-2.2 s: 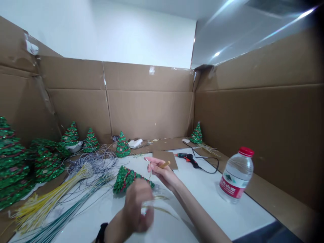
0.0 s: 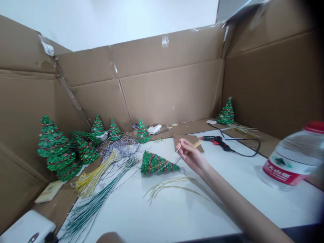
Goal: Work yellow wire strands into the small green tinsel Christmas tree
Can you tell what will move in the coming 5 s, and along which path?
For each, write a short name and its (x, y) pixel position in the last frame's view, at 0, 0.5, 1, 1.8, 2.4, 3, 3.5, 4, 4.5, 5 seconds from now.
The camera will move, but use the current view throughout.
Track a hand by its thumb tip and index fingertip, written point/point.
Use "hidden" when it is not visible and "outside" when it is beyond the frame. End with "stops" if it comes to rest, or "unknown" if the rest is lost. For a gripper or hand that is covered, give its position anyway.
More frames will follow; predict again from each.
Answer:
wooden-handled hook tool: (195, 145) (196, 146) (199, 148) (212, 140) (175, 167) (176, 166) (175, 169) (175, 169) (172, 163) (164, 167)
pale yellow wire strand: (173, 157) (175, 150) (180, 151) (185, 149) (166, 159) (168, 161) (167, 161) (167, 162) (154, 156) hidden
right hand: (181, 143)/(182, 143) (182, 143)/(185, 145) (184, 143)/(187, 144) (199, 133)/(199, 132) (169, 157)/(165, 159) (170, 157)/(170, 163) (169, 158)/(172, 165) (169, 159)/(171, 165) (162, 156)/(163, 160) (160, 160)/(161, 164)

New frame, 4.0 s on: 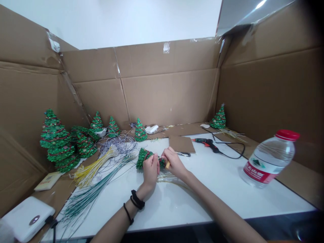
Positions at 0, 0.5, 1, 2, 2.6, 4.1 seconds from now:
wooden-handled hook tool: (168, 165) (165, 159) (158, 163) (156, 166) (156, 165) (157, 163)
pale yellow wire strand: (160, 158) (149, 152) hidden hidden hidden hidden
left hand: (157, 153)/(158, 167) (140, 150)/(138, 159) (149, 154)/(147, 162) (149, 159)/(148, 161) (151, 159)/(152, 161) (152, 157)/(153, 157)
right hand: (162, 156)/(164, 162) (156, 152)/(157, 156) (155, 156)/(155, 160) stops

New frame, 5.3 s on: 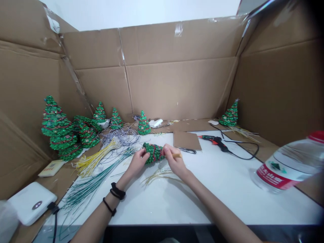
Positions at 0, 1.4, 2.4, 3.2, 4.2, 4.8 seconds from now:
wooden-handled hook tool: (175, 156) (167, 155) (168, 157) (178, 163) (162, 167) (165, 160)
left hand: (150, 153)/(151, 155) (154, 162)/(153, 145) (155, 163)/(154, 146) (156, 160)/(151, 141) (146, 151)/(147, 143) (152, 160)/(153, 159)
right hand: (164, 147)/(164, 157) (154, 147)/(157, 158) (156, 149)/(159, 162) (165, 152)/(158, 153) (165, 166)/(162, 167) (167, 159)/(161, 158)

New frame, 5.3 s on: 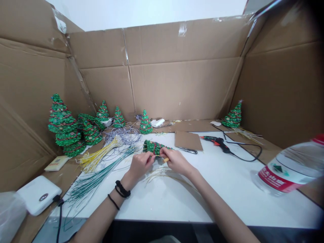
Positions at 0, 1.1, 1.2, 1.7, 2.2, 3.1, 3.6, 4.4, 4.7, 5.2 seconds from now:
wooden-handled hook tool: (166, 159) (166, 158) (166, 158) (161, 162) (162, 161) (159, 162) (160, 163) (167, 159) (168, 169) (182, 193)
left hand: (153, 156)/(152, 159) (153, 156)/(153, 160) (151, 154)/(152, 159) (150, 149)/(150, 156) (152, 150)/(151, 156) (153, 151)/(152, 157) (154, 151)/(155, 155) (153, 151)/(151, 156) (156, 154)/(153, 155) (150, 150)/(150, 150)
right hand: (168, 158)/(162, 158) (157, 154)/(157, 157) (158, 153)/(157, 156) (157, 153)/(156, 155) (159, 152)/(158, 155) (158, 153)/(158, 157) (159, 152)/(158, 156) (163, 150)/(163, 154) (164, 164)/(158, 161) unknown

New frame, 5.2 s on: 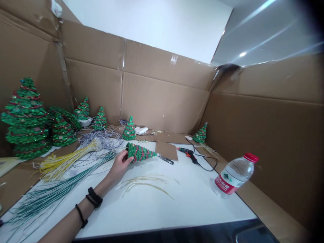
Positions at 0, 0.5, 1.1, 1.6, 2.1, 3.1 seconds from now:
small green tinsel Christmas tree: (139, 153) (142, 150) (129, 143) (145, 157) (146, 158) (143, 158)
wooden-handled hook tool: (164, 197) (186, 236) (168, 170) stops
left hand: (134, 156)/(133, 156) (132, 155)/(134, 148) (129, 158)/(134, 154) (138, 170)/(149, 160) (135, 162)/(140, 155) (130, 160)/(131, 152)

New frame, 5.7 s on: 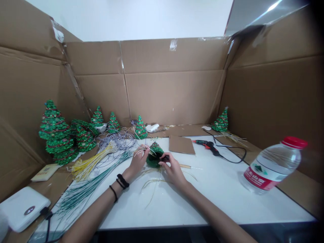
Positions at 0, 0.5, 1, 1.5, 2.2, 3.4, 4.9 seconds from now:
left hand: (148, 150)/(151, 152) (147, 152)/(150, 156) (142, 150)/(146, 161) (143, 150)/(149, 157) (151, 157)/(154, 160) (151, 154)/(157, 148) (152, 150)/(160, 150)

